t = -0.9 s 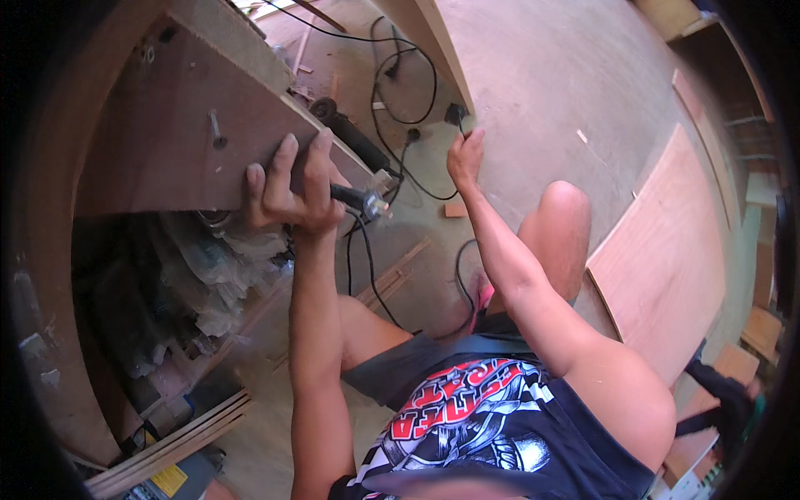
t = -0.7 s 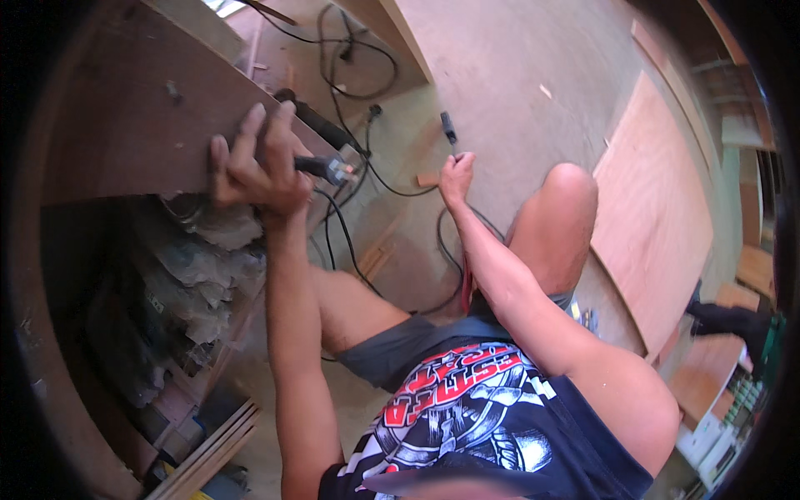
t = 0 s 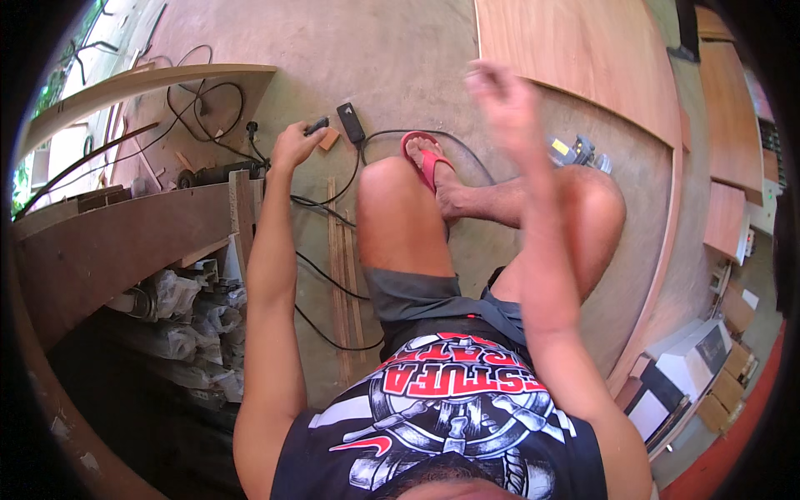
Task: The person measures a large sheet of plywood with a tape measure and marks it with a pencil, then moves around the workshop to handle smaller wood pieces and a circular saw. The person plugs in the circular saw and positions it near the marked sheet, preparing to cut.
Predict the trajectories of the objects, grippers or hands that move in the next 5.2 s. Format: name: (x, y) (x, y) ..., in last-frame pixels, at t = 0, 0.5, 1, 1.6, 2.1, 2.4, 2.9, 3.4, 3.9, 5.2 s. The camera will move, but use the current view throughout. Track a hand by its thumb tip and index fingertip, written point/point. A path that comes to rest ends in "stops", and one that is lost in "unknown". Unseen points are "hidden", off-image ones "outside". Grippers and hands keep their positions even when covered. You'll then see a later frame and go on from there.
black power plug with cord: (316, 125) (346, 112) (347, 97) (363, 112) hidden hidden hidden hidden hidden hidden
grey circular saw: (579, 156) (579, 156) (579, 156) (579, 156) (579, 156) (579, 156) (584, 180) (577, 176) (572, 179) (609, 196)
left hand: (322, 129)/(308, 128) (362, 129)/(336, 125) (351, 115)/(341, 111) (366, 110)/(360, 108) (371, 107)/(369, 108) (364, 107)/(362, 107) (356, 106)/(355, 104) (359, 111)/(358, 104) (362, 112)/(359, 107) (377, 103)/(372, 99)
right hand: (471, 86)/(473, 74) (652, 181)/(651, 175) (667, 243)/(665, 236) (670, 269)/(667, 260) (628, 227)/(629, 222) (559, 162)/(575, 174) (552, 158)/(566, 165) (562, 148)/(568, 157) (561, 152)/(565, 160) (683, 193)/(688, 191)

